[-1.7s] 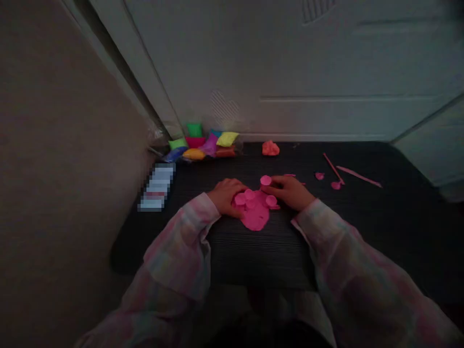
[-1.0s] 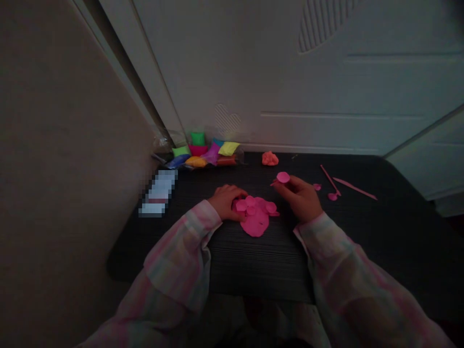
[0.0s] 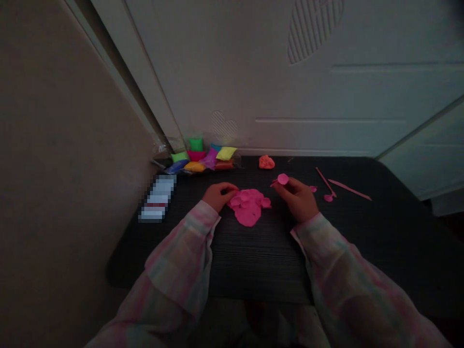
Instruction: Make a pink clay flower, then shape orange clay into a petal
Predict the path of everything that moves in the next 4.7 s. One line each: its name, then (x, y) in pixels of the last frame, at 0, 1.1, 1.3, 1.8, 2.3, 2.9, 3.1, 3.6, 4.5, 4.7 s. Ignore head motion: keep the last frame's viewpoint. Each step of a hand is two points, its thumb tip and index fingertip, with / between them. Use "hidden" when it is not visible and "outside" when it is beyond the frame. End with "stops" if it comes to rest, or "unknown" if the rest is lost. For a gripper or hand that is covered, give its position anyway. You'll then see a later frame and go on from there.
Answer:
round pink clay petal with stem: (283, 179) (254, 197) (256, 197) (250, 202) stops
left hand: (237, 193)/(238, 192) (245, 220)/(244, 219) (248, 218)/(248, 219) (244, 220)/(246, 216) stops
right hand: (275, 186)/(272, 184) (254, 205)/(256, 212) (255, 204)/(255, 210) (252, 207)/(255, 214) (252, 207)/(252, 212) (252, 208)/(253, 212) (252, 208)/(254, 212) (252, 208)/(253, 211) (251, 208)/(253, 212) (252, 207)/(250, 209)

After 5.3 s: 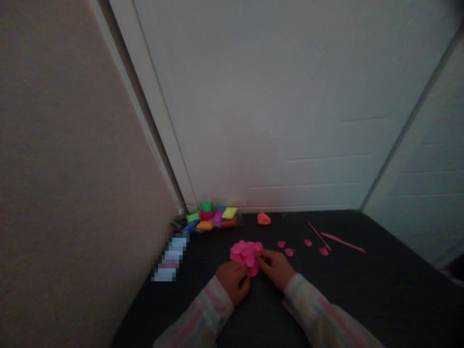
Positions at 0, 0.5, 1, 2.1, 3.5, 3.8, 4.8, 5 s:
small pink clay petal with stem: (281, 245) (281, 245) (277, 240) (255, 258) stops
left hand: (248, 281)/(250, 278) (243, 278)/(248, 272) (250, 277)/(250, 272) (245, 262)/(245, 260) (249, 262)/(249, 263) (249, 262)/(248, 263) (242, 264)/(247, 261) (245, 265)/(248, 264)
right hand: (258, 259)/(254, 262) (292, 240)/(290, 236) (284, 241)/(284, 241) (265, 269)/(258, 267) (262, 271)/(255, 266) (262, 274)/(253, 268) (259, 278)/(256, 271) (259, 277)/(255, 270)

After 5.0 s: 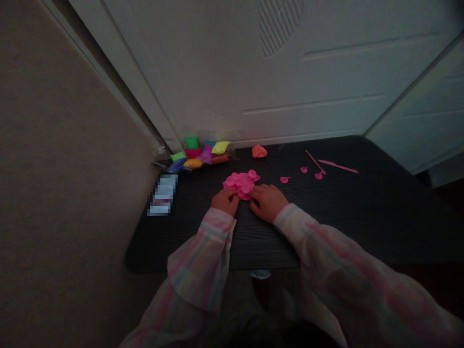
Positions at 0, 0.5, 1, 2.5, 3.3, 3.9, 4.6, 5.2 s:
left hand: (237, 195)/(240, 194) (230, 202)/(235, 197) (230, 201)/(236, 196) (240, 207)/(244, 200) (241, 208)/(247, 201) (233, 202)/(220, 176) (251, 219)/(251, 200) (253, 220)/(255, 205)
right hand: (251, 203)/(248, 198) (251, 202)/(246, 199) (250, 204)/(243, 199) (251, 203)/(245, 200) (253, 202)/(247, 201) (272, 198)/(278, 167) (312, 176)/(311, 170) (299, 170)/(299, 169)

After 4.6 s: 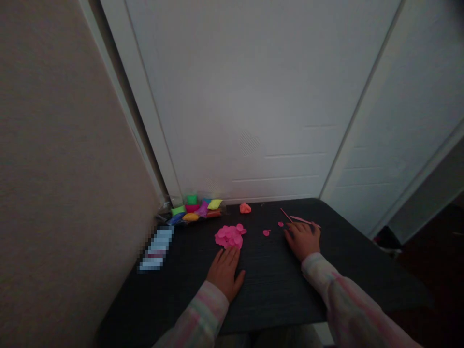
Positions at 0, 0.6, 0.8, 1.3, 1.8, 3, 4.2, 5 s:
small pink clay petal with stem: (281, 224) (273, 223) (263, 229) (231, 248) (235, 248) stops
left hand: (241, 272)/(240, 252) (243, 272)/(245, 257) (232, 256)/(233, 246) (229, 251)/(230, 249) (229, 253)/(231, 249) (232, 247)/(232, 246) (233, 254)/(239, 251) (229, 254)/(237, 250)
right hand: (287, 229)/(286, 225) (276, 225)/(276, 223) (250, 244)/(247, 242) (237, 253)/(234, 248) (243, 249)/(242, 247) (241, 247)/(242, 241) (239, 248)/(242, 240) (241, 247)/(242, 238)

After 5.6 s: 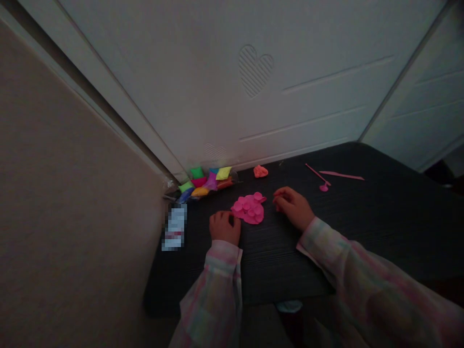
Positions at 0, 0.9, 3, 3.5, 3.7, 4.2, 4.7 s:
flat pink clay flower base: (249, 209) (251, 207) (259, 237) (254, 240) (256, 230) (252, 214) (256, 215)
round pink clay petal with stem: hidden hidden (258, 254) (270, 242) (268, 234) hidden hidden
small pink clay petal with stem: hidden hidden (283, 253) (283, 239) (281, 231) hidden hidden
small pink clay petal with stem: hidden hidden (278, 279) (285, 258) (281, 248) hidden hidden
left hand: (235, 217)/(235, 217) (238, 206)/(236, 201) (291, 257)/(280, 219) (219, 238)/(247, 213) (220, 229)/(241, 202) (235, 208)/(246, 198) (239, 206)/(242, 201)
right hand: (276, 200)/(274, 197) (272, 202)/(271, 201) (291, 186)/(289, 188) (289, 186)/(288, 186) (289, 186)/(288, 185) (293, 184)/(291, 183) (299, 182)/(295, 180)

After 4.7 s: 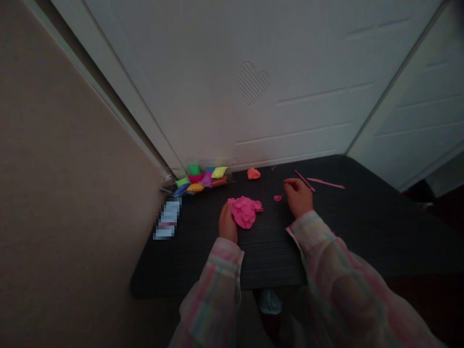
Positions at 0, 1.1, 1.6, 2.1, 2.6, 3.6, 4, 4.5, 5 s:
flat pink clay flower base: (244, 212) (239, 214) (238, 212) (241, 216) (247, 223) stops
small pink clay petal with stem: (278, 198) (268, 187) (268, 187) (268, 188) (268, 189) (246, 200) (243, 205) (246, 206) (247, 206)
left hand: (229, 203)/(233, 199) (224, 208)/(225, 204) (226, 208)/(224, 204) (229, 211)/(228, 205) (236, 217)/(234, 209) (245, 200)/(246, 198) (245, 206)/(246, 203) (247, 206)/(247, 203) (247, 205)/(245, 206)
right hand: (285, 186)/(283, 184) (272, 188)/(271, 189) (272, 189)/(272, 188) (272, 189)/(271, 188) (272, 189)/(271, 189) (259, 198)/(256, 195) (307, 187)/(311, 183) (269, 199)/(266, 199) (261, 209)/(251, 211)

